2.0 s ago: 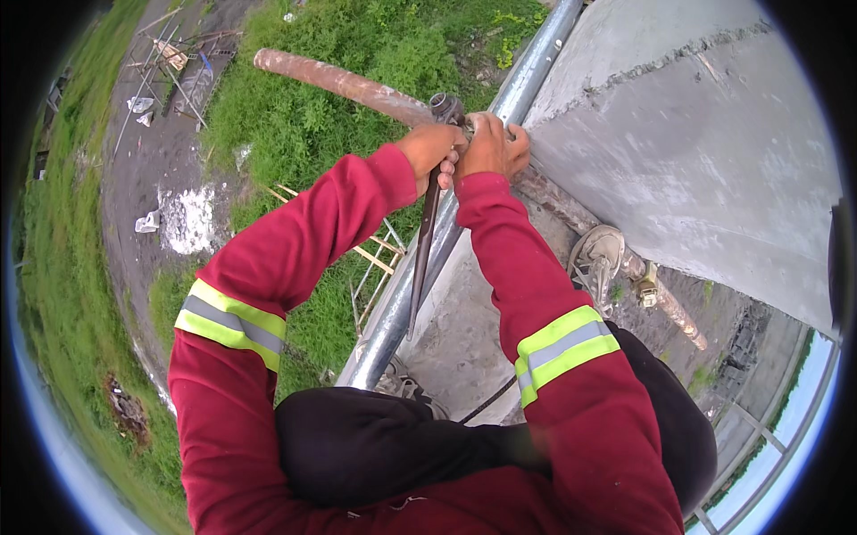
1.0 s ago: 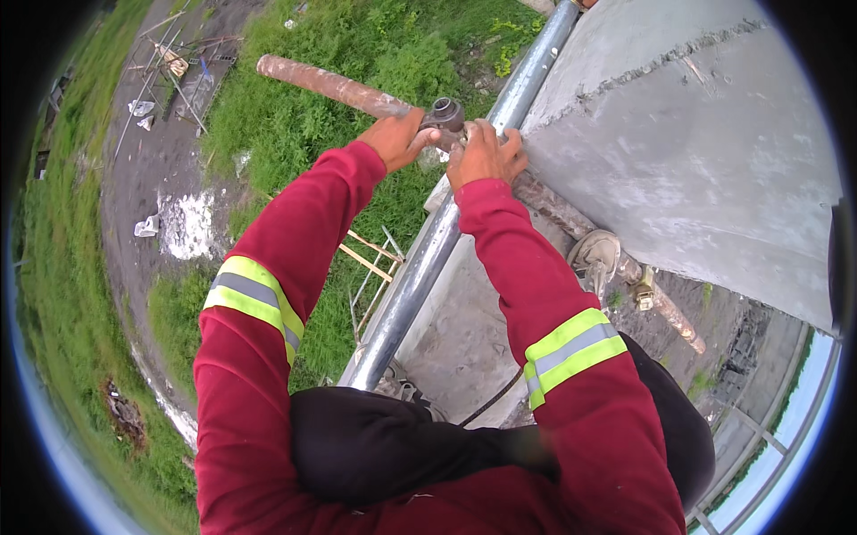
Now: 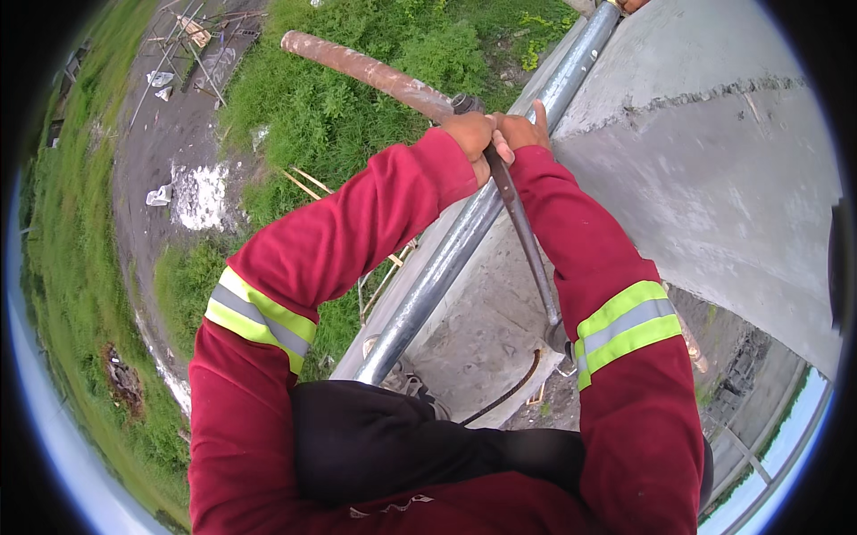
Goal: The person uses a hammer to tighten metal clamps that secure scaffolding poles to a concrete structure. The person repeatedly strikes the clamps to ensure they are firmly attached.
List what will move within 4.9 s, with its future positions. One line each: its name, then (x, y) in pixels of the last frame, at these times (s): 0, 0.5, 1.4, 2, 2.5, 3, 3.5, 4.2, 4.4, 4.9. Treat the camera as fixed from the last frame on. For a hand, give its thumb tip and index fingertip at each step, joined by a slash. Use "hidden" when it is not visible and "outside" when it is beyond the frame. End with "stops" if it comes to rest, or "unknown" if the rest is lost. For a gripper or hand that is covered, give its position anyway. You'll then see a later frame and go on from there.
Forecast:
metal ratchet wrench with tapered handle: (505, 185) (517, 182) (455, 121) (458, 125) (498, 189) (507, 208) (438, 108) (454, 114) (454, 123) (461, 117)
left hand: (491, 116)/(498, 124) (490, 129)/(491, 128) (431, 135)/(432, 117) (444, 165)/(436, 144) (490, 127)/(494, 129) (498, 139)/(494, 145) (425, 135)/(422, 122) (428, 125)/(431, 107) stops

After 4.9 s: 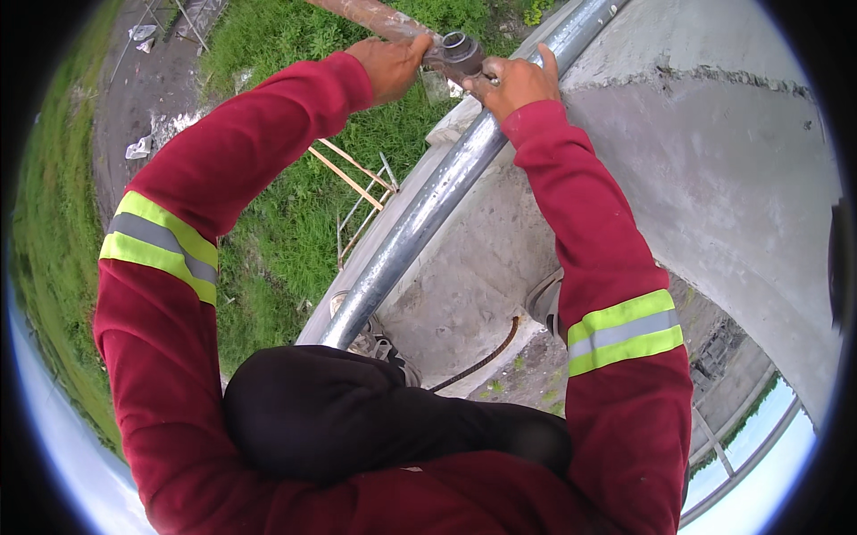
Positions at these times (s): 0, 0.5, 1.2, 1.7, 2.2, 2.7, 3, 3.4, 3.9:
metal ratchet wrench with tapered handle: (451, 56) (517, 119) (345, 65) (449, 57) (446, 61) (452, 63) (419, 142) (551, 70) (412, 38)
left hand: (411, 68)/(419, 50) (495, 78)/(497, 84) (369, 12)/(376, 21) (421, 76)/(430, 55) (421, 72)/(428, 50) (427, 98)/(421, 74) (455, 104)/(450, 105) (491, 42)/(493, 45) (421, 64)/(418, 56)

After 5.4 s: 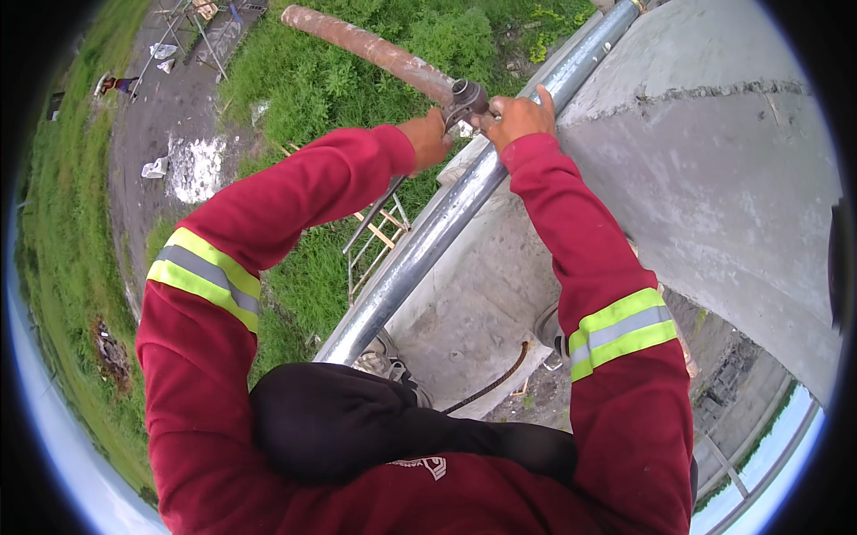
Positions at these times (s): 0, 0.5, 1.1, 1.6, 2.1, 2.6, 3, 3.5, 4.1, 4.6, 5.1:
metal ratchet wrench with tapered handle: (457, 107) (526, 154) (524, 177) (480, 69) (505, 92) (501, 79) (512, 91) (517, 87) (514, 93) (495, 88) (475, 81)
left hand: (447, 140)/(437, 132) (505, 106)/(512, 104) (503, 122)/(499, 119) (478, 110)/(473, 101) (487, 113)/(469, 108) (498, 108)/(484, 108) (495, 116)/(479, 108) (500, 104)/(479, 99) (494, 114)/(486, 107) (478, 107)/(463, 102) (479, 94)/(463, 107)
right hand: (475, 117)/(492, 110) (487, 113)/(486, 118) (492, 120)/(492, 120) (481, 120)/(494, 114) (489, 116)/(493, 118) (495, 129)/(506, 104) (491, 127)/(506, 106) (497, 124)/(506, 108) (489, 130)/(508, 98) (490, 124)/(496, 115) (494, 122)/(501, 117)

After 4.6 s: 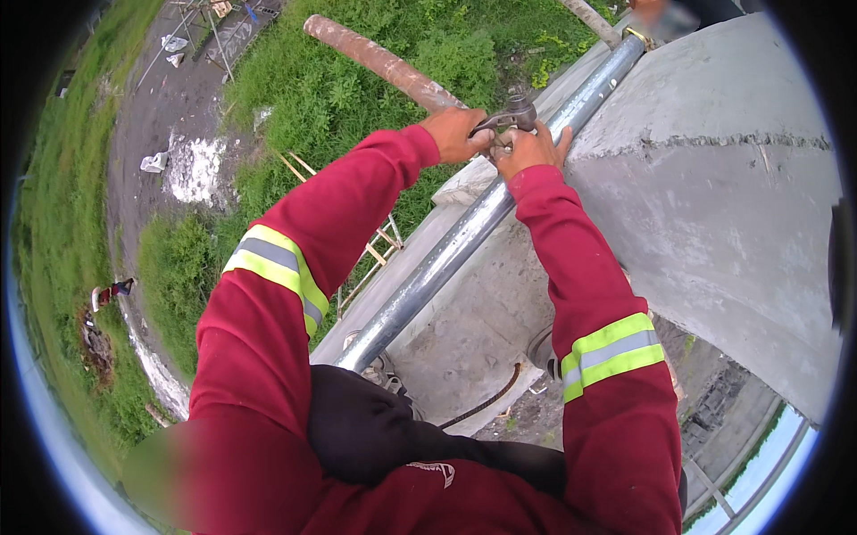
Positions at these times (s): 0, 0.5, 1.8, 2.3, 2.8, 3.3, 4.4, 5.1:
metal ratchet wrench with tapered handle: (506, 119) (488, 111) (469, 133) (516, 201) (501, 86) (474, 126) (468, 118) (508, 106)
left hand: (490, 136)/(475, 131) (491, 124)/(474, 135) (449, 167)/(447, 144) (490, 223)/(523, 197) (538, 67)/(518, 66) (493, 68)/(487, 56) (451, 105)/(447, 87) (528, 82)/(532, 75)

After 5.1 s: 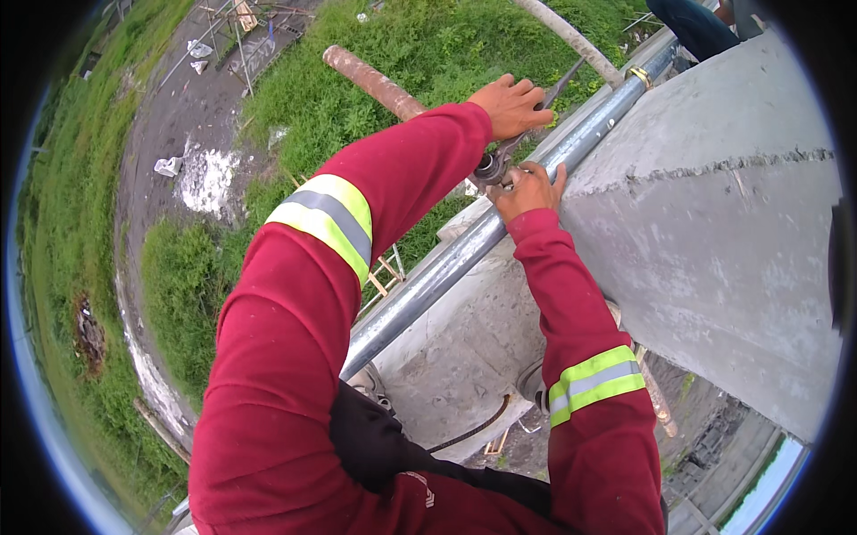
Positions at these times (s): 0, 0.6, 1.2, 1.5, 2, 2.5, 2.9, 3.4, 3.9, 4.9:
metal ratchet wrench with tapered handle: (509, 144) (471, 150) (483, 151) (482, 147) (448, 92) (509, 145) (522, 143) (542, 180) (541, 179) (454, 178)
left hand: (529, 121)/(533, 114) (461, 130)/(467, 115) (477, 127)/(477, 115) (473, 125)/(469, 113) (452, 79)/(450, 70) (501, 187)/(494, 182) (510, 187)/(501, 181) (517, 199)/(508, 178) (517, 204)/(516, 180) (436, 179)/(445, 199)
right hand: (494, 190)/(506, 182) (492, 192)/(503, 184) (494, 189)/(506, 184) (497, 191)/(509, 180) (491, 190)/(504, 188) (495, 188)/(506, 179) (492, 199)/(522, 148) (470, 226)/(529, 201) (471, 223)/(532, 197) (490, 220)/(533, 190)

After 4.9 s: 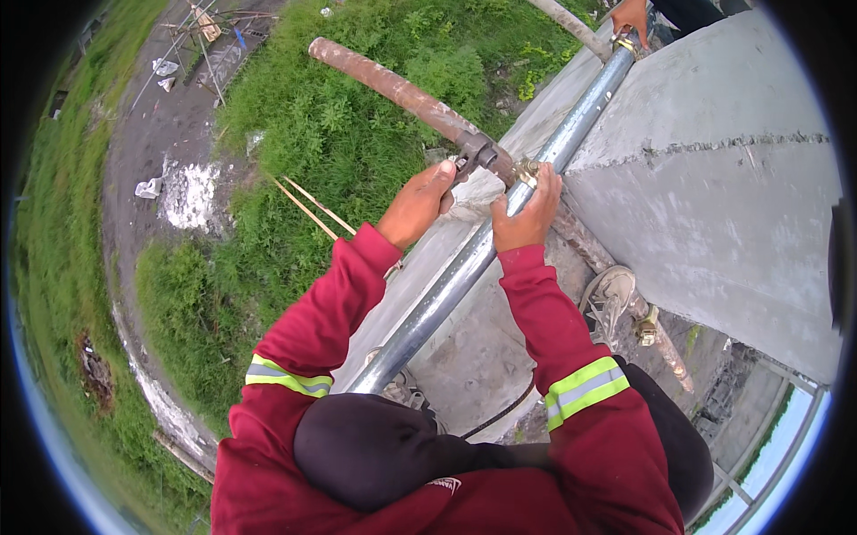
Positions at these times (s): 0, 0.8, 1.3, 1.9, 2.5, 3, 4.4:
metal ratchet wrench with tapered handle: (469, 160) (459, 248) (462, 248) (463, 246) stops
left hand: (453, 164)/(460, 182) (476, 297)/(445, 253) (474, 291)/(443, 262) stops
right hand: (505, 199)/(545, 166) (525, 172)/(533, 157) (525, 162)/(540, 155) stops

